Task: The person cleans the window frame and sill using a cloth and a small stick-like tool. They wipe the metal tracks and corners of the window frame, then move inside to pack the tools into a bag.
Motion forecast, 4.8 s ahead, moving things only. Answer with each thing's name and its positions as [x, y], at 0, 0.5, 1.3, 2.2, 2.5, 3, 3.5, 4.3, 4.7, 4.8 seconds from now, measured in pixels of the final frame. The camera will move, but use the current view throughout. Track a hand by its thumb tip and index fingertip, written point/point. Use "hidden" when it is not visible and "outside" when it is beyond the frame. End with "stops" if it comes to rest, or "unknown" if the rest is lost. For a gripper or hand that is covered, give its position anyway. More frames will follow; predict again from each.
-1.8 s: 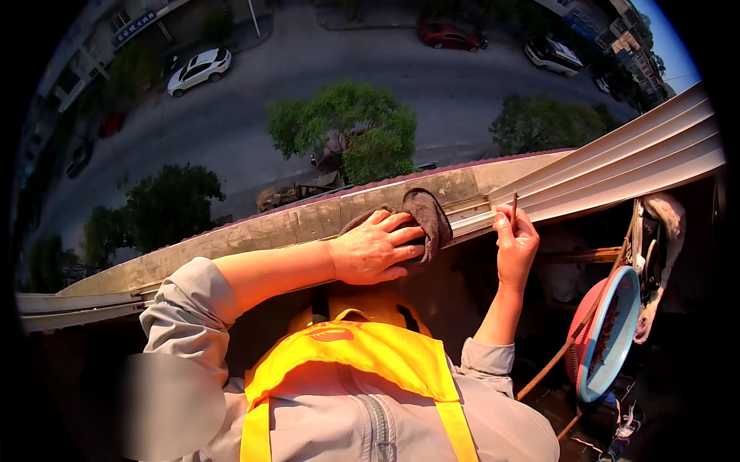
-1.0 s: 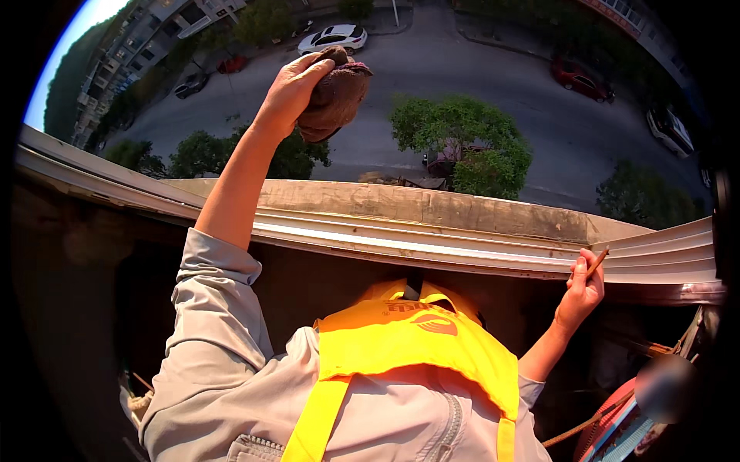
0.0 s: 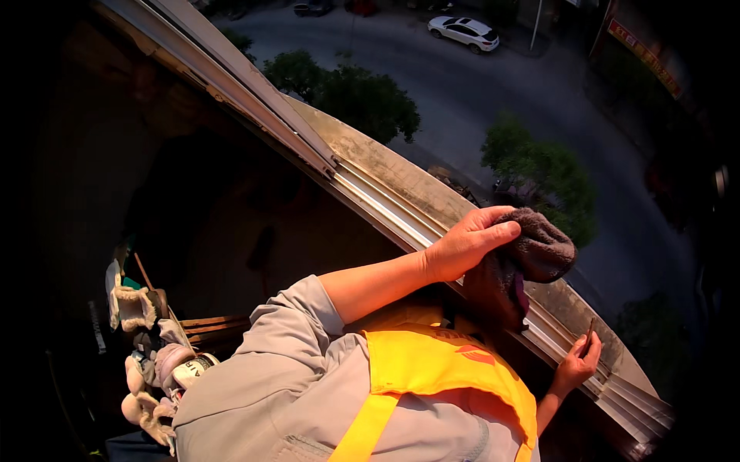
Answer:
dark brown cloth: [520, 259] [336, 176] [351, 165] [364, 159] [370, 164] stops
small wooden stick: [589, 337] [576, 330] [575, 347] [579, 344] [581, 343] stops
left hand: [513, 227]/[528, 223] [343, 195]/[337, 179] [362, 194]/[358, 187] stops
right hand: [585, 338]/[591, 332] [574, 338]/[582, 330] [573, 353]/[582, 343] [577, 348]/[583, 342] stops

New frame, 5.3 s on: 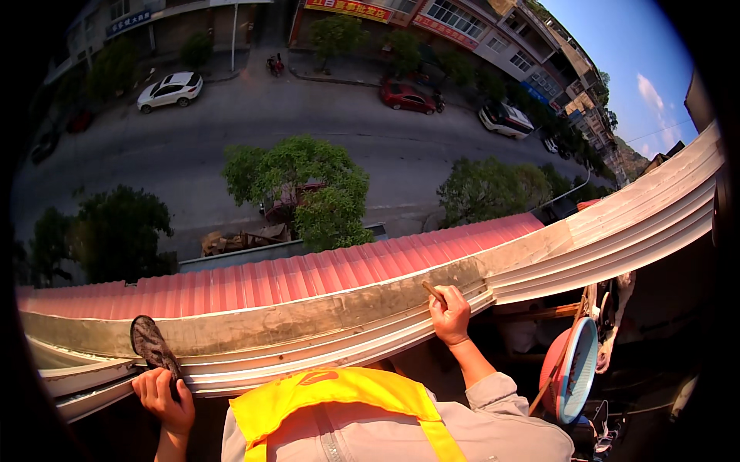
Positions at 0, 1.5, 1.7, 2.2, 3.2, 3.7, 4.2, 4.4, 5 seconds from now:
dark brown cloth: [153, 345] [149, 361] [148, 357] [160, 356] [160, 356] [160, 356] [160, 356] [160, 356] [153, 357]
small wooden stick: [434, 291] [441, 305] [438, 304] hidden hidden hidden hidden hidden [447, 304]
left hand: [177, 382]/[167, 374] [177, 400]/[163, 389] [183, 395]/[171, 388] [196, 395]/[181, 381] [195, 395]/[181, 380] unknown
right hand: [435, 297]/[436, 291] [443, 310]/[439, 301] [444, 308]/[441, 299] [451, 304]/[449, 301] [455, 304]/[450, 297] [453, 301]/[450, 297] [454, 305]/[451, 298] [457, 306]/[453, 298] [445, 306]/[441, 299]

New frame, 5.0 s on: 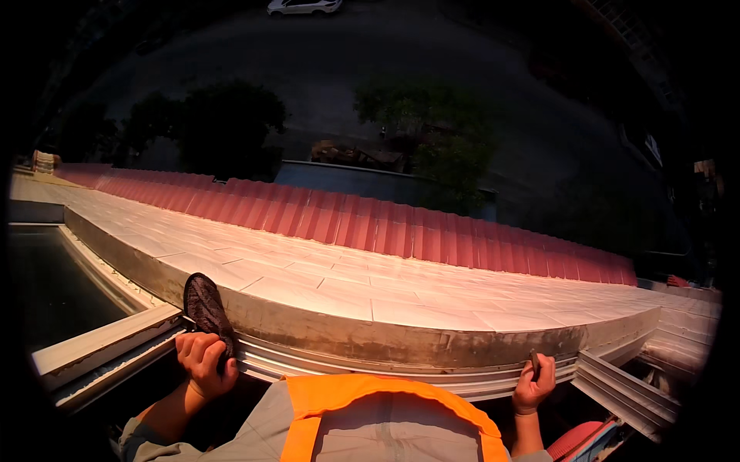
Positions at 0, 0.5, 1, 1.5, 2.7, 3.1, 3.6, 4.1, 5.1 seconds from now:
dark brown cloth: [207, 310] [208, 304] [210, 306] [231, 319] [169, 317] [112, 334] [96, 295] [79, 326] [134, 398]
small wooden stick: [535, 365] [527, 358] [534, 348] [550, 331] hidden [184, 330] [200, 298] [124, 297] [94, 373]
left hand: [233, 358]/[221, 346] [225, 346]/[219, 334] [228, 349]/[218, 341] [277, 345]/[265, 341] [150, 319]/[155, 313] [98, 337]/[96, 328] [79, 294]/[76, 283] [70, 331]/[71, 322] [128, 404]/[128, 402]
right hand: [532, 365]/[533, 357] [526, 364]/[533, 357] [532, 354]/[537, 350] [547, 335]/[547, 332] [225, 341]/[226, 340] [192, 343]/[195, 343] [203, 305]/[207, 307] [130, 307]/[131, 307] [98, 378]/[103, 379]

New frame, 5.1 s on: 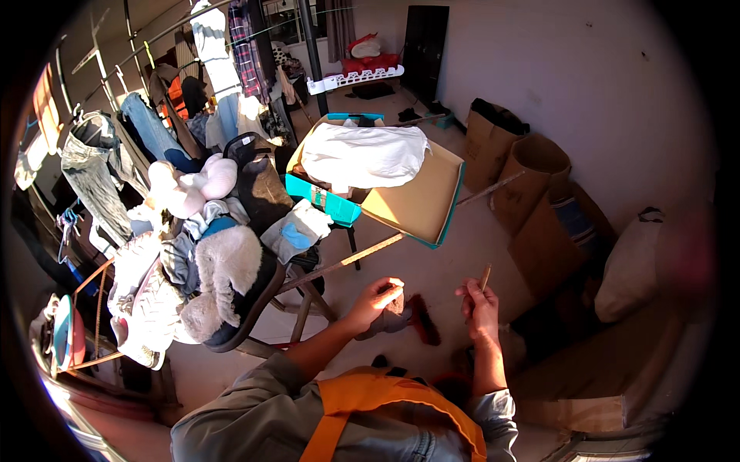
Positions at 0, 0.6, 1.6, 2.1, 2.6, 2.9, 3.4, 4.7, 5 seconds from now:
dark brown cloth: [387, 318] [360, 315] [346, 319] [322, 365] [336, 345] [357, 337] [371, 340] [437, 248] [437, 248]
small wooden stick: [484, 280] [467, 168] [380, 149] [551, 224] [501, 282] [503, 260] [521, 229] hidden [513, 167]
teal shoebox: [368, 176] [366, 160] [346, 161] [352, 153] stops
left hand: [399, 290]/[403, 288] [364, 289]/[365, 291] [342, 290]/[343, 289] [325, 348]/[321, 350] [329, 339]/[328, 335] [353, 329]/[351, 326] [358, 355]/[346, 359] [495, 114]/[495, 113] [454, 202]/[449, 207]
right hand: [472, 283]/[465, 282] [453, 172]/[436, 167] [387, 152]/[378, 143] [543, 225]/[540, 225] [495, 289]/[493, 289] [499, 266]/[497, 268] [519, 235]/[518, 237] [523, 188]/[521, 191] [514, 169]/[513, 173]

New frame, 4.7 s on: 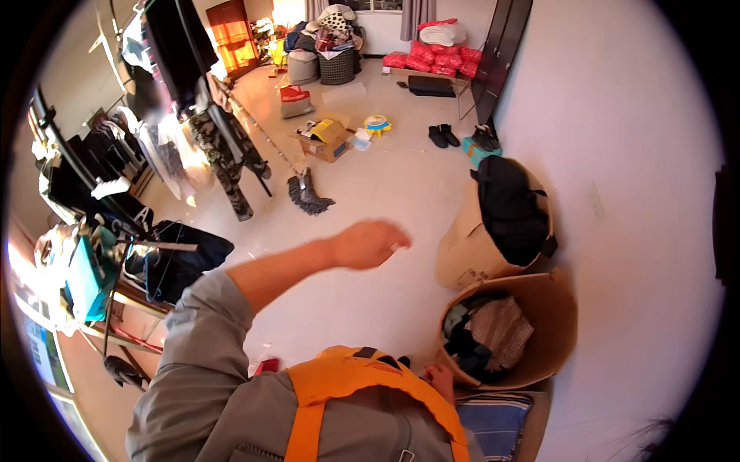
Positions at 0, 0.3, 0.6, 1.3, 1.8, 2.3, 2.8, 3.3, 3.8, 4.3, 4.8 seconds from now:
small wooden stick: hidden [454, 320] [442, 259] [452, 199] [440, 126] [472, 147] [452, 113] [437, 89] [396, 72] [359, 61] [328, 53]
left hand: [388, 246]/[397, 241] [298, 321]/[297, 320] [293, 321]/[292, 323] [354, 203]/[353, 206] [362, 168]/[359, 172] [367, 148]/[367, 153] [393, 93]/[392, 95] [375, 115]/[375, 119] [371, 95]/[371, 99] [340, 83]/[340, 87] [343, 88]/[345, 91]
right hand: [430, 366]/[427, 367] [447, 327]/[444, 330] [436, 269]/[434, 272] [449, 203]/[448, 207] [439, 128]/[438, 132] [468, 149]/[469, 154] [455, 134]/[459, 140] [436, 89]/[436, 92] [418, 83]/[415, 83] [392, 74]/[391, 77] [330, 53]/[328, 54]

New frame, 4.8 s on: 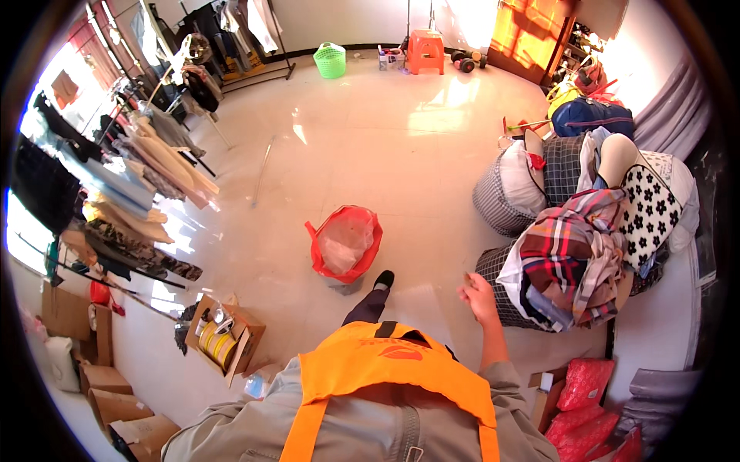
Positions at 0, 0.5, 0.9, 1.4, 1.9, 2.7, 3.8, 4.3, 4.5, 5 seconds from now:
small wooden stick: [468, 280] [485, 192] [492, 128] [487, 84] hidden hidden hidden hidden hidden hidden
left hand: [298, 366]/[295, 370] [351, 211]/[349, 211] [455, 162]/[459, 157] [470, 98]/[476, 94] [468, 74]/[466, 76] [450, 71]/[447, 73] [485, 54]/[485, 55] [566, 47]/[569, 47] [587, 56]/[591, 57] [599, 76]/[600, 79]
right hand: [464, 287]/[461, 281] [495, 190]/[496, 185] [503, 131]/[505, 123] [498, 90]/[496, 83] [480, 80]/[475, 78] [507, 60]/[505, 62] [534, 48]/[535, 48] [578, 76]/[580, 77] [598, 85]/[601, 88] [589, 76]/[591, 78]

